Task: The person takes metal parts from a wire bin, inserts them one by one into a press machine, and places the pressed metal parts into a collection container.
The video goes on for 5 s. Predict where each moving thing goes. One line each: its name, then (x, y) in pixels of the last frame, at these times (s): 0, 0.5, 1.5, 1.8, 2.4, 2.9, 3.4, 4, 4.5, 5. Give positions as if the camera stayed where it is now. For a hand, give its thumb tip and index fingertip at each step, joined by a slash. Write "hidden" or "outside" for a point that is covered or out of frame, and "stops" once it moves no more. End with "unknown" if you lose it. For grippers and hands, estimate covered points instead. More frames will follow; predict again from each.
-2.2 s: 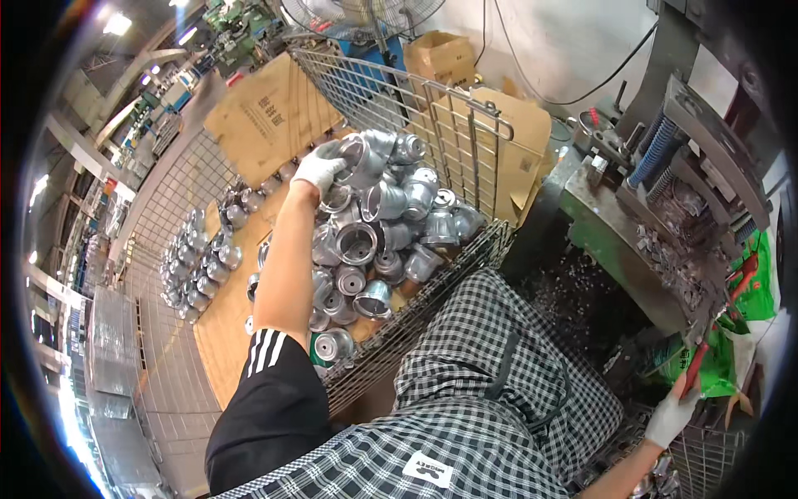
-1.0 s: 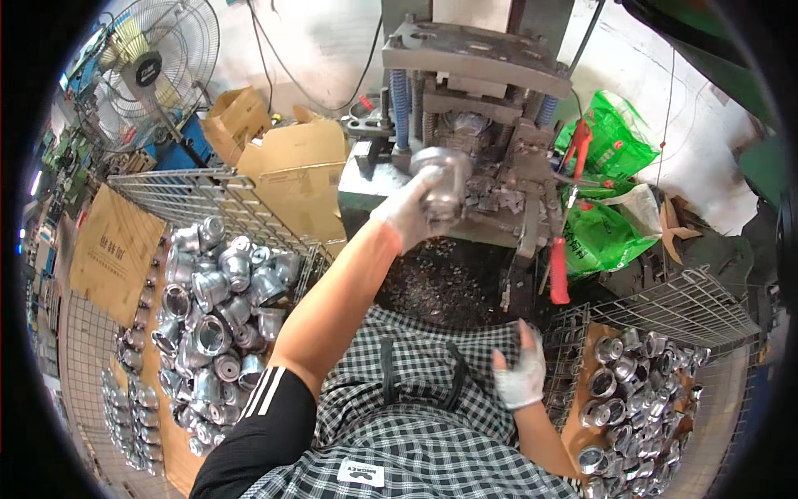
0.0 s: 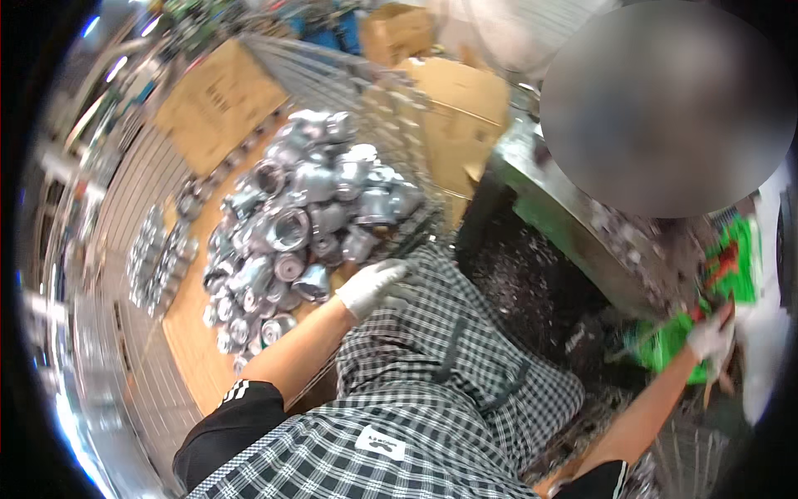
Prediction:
shiny metal cup part: hidden hidden (632, 171) (629, 182) outside hidden hidden hidden hidden hidden
shiny metal cup part: hidden (297, 191) (396, 244) (389, 277) (538, 306) (591, 208) (641, 180) (599, 138) (634, 173) (634, 173)
red-handled press lever: (711, 314) (699, 286) (656, 363) (656, 363) (656, 363) (656, 363) (668, 346) (662, 329) (672, 342) (703, 296)
left hand: (404, 267)/(415, 267) (309, 195)/(289, 191) (351, 224)/(400, 226) (343, 251)/(388, 248) (513, 270)/(529, 244) (569, 186)/(578, 195) (618, 157)/(629, 177) (579, 127)/(578, 132) (585, 158)/(595, 193) (423, 223)/(416, 216)
right hand: (718, 308)/(731, 303) (717, 277)/(716, 268) (641, 253)/(612, 229) (650, 176)/(635, 161) outside outside (623, 366)/(668, 354) (616, 340)/(650, 332) (685, 343)/(701, 344) (716, 290)/(718, 280)

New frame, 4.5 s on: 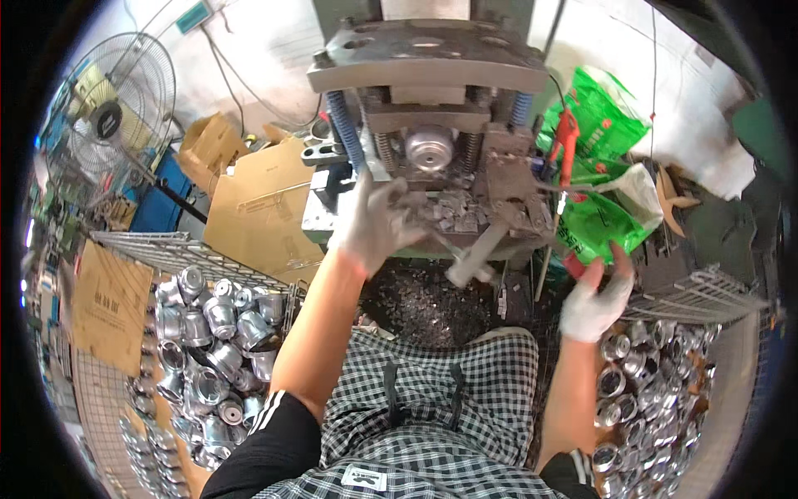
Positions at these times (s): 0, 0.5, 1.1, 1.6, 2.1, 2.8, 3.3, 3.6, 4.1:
shiny metal cup part: (429, 150) (429, 150) (429, 150) (429, 150) (498, 350) hidden hidden hidden hidden
shiny metal cup part: hidden (163, 321) (159, 320) (243, 338) (292, 312) (441, 148) stops
shiny metal cup part: hidden hidden hidden hidden hidden hidden (167, 297) (163, 295) (181, 282)
red-handled press lever: (576, 266) (597, 188) (584, 188) (548, 292) (548, 292) (548, 292) (603, 199) (592, 193) (590, 202)
left hand: (371, 173)/(413, 188) (286, 316)/(285, 309) (170, 320)/(163, 322) (222, 345)/(258, 318) (271, 299)/(315, 285) (407, 130)/(441, 144) (306, 298)/(322, 292) (170, 276)/(156, 281) (164, 289)/(162, 292)
right hand: (593, 255)/(614, 241) (606, 173)/(604, 161) (591, 170)/(599, 160) (489, 218)/(455, 216) (517, 341)/(520, 326) (626, 355)/(653, 332) (604, 182)/(604, 166) (596, 174)/(594, 167) (585, 173)/(584, 172)

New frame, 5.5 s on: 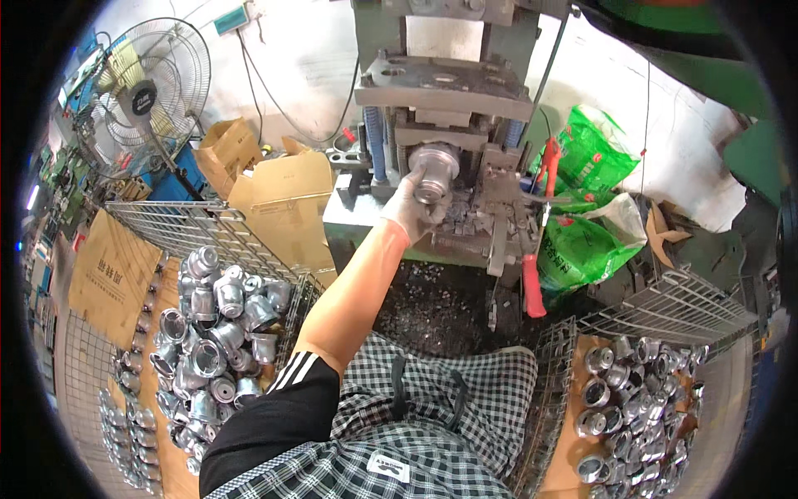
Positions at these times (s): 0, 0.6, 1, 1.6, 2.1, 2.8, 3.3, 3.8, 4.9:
shiny metal cup part: (433, 172) (432, 163) (432, 163) (432, 163) (432, 163) (461, 182) hidden hidden hidden
shiny metal cup part: hidden hidden (186, 273) (216, 268) (177, 275) (316, 335) (403, 195) (431, 162) (468, 155)
red-handled press lever: (532, 286) (582, 261) (568, 212) (564, 211) (537, 244) (525, 283) (525, 283) (525, 283) (561, 211)
left hand: (417, 165)/(437, 178) (346, 237)/(366, 238) (181, 265)/(196, 267) (230, 270)/(218, 262) (169, 287)/(176, 270) (274, 330)/(310, 315) (408, 216)/(402, 200) (451, 187)/(406, 156) (242, 312)/(226, 310)
right hand: (636, 426)/(634, 416) (594, 245)/(601, 241) (577, 191)/(577, 186) (574, 193)/(573, 190) (556, 238)/(572, 229) (467, 185)/(449, 182) (589, 420)/(602, 405) (560, 338)/(596, 312) (573, 190)/(574, 181)

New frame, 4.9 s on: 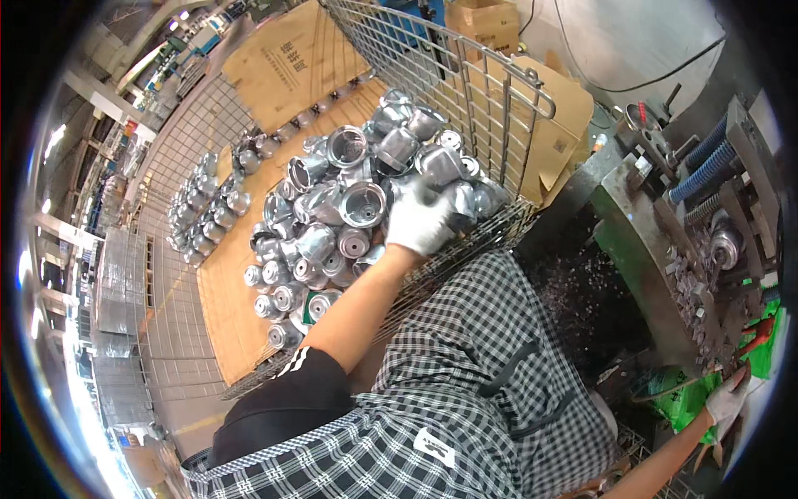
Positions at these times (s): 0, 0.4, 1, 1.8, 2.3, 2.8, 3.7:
shiny metal cup part: (724, 246) (724, 246) (724, 246) (686, 247) outside hidden hidden
shiny metal cup part: (348, 147) (341, 139) (395, 114) (533, 286) (633, 345) (710, 282) (744, 259)
red-handled press lever: (729, 378) (722, 377) (703, 419) (684, 432) (684, 432) (684, 432) (703, 412)
left hand: (447, 195)/(426, 176) (373, 140)/(353, 140) (374, 141)/(385, 138) (500, 233)/(544, 249) (619, 288)/(637, 277) (689, 245)/(682, 248) (661, 235)/(665, 254)
right hand: (743, 368)/(748, 359) (743, 366)/(749, 359) (707, 421)/(707, 417) (702, 286)/(694, 266) outside outside (717, 407)/(723, 402)

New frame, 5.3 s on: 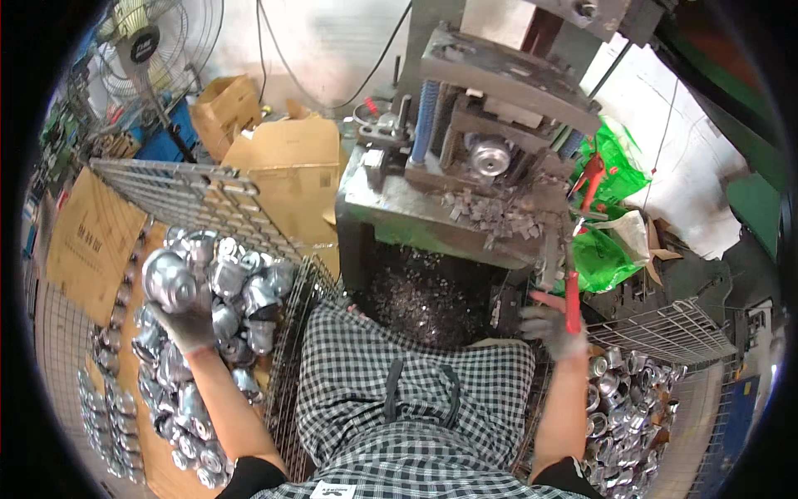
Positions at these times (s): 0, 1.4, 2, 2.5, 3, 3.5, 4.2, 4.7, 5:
shiny metal cup part: (171, 281) (471, 211) (479, 161) (480, 160) (480, 160) (480, 160) (486, 183) outside hidden
shiny metal cup part: hidden hidden hidden (220, 285) (238, 269) (241, 294) (302, 314) (418, 236) (448, 214)
red-handled press lever: (572, 302) (572, 302) (569, 288) (597, 225) (594, 232) (573, 299) stops
left hand: (149, 298)/(169, 270) (463, 213)/(459, 203) (466, 146)/(475, 150) (281, 305)/(264, 292) (252, 275)/(246, 269) (217, 304)/(239, 274) (273, 316)/(310, 302) (413, 252)/(424, 233) (433, 230)/(419, 207)
right hand: (575, 296)/(539, 292) (636, 440)/(644, 442) (570, 282)/(587, 267) (603, 209)/(599, 199) (603, 215)/(600, 209) (600, 295)/(572, 293) (492, 187)/(472, 183) outside outside

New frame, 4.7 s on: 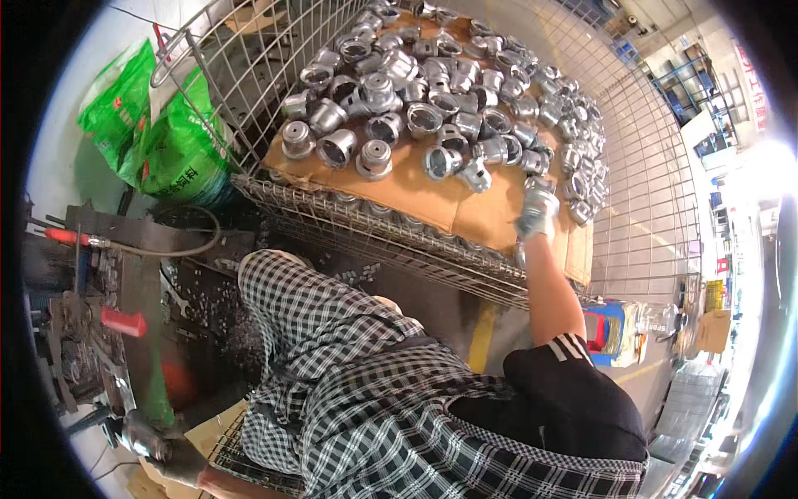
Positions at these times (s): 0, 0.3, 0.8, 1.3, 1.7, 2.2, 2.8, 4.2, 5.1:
shiny metal cup part: (143, 434) (121, 398) (71, 371) (74, 375) (74, 375) (74, 375) (74, 375) hidden hidden
shiny metal cup part: hidden hidden hidden outside outside outside outside (104, 407) (81, 417)
red-handled press lever: (122, 322) (122, 322) (122, 322) (104, 195) (106, 186) (103, 207) (134, 296) (134, 296) (125, 247)
left hand: (159, 420)/(142, 413) (138, 405)/(130, 405) (69, 355)/(81, 358) (175, 456)/(175, 439) outside outside outside/(227, 496) (126, 395)/(115, 392) (85, 388)/(86, 369)
right hand: (565, 199)/(558, 194) (533, 159)/(529, 154) (128, 351)/(84, 315) (82, 195)/(82, 178) (83, 194)/(87, 179) (80, 237)/(79, 223) (135, 319)/(148, 335) (484, 113)/(485, 110) (104, 261)/(96, 229)

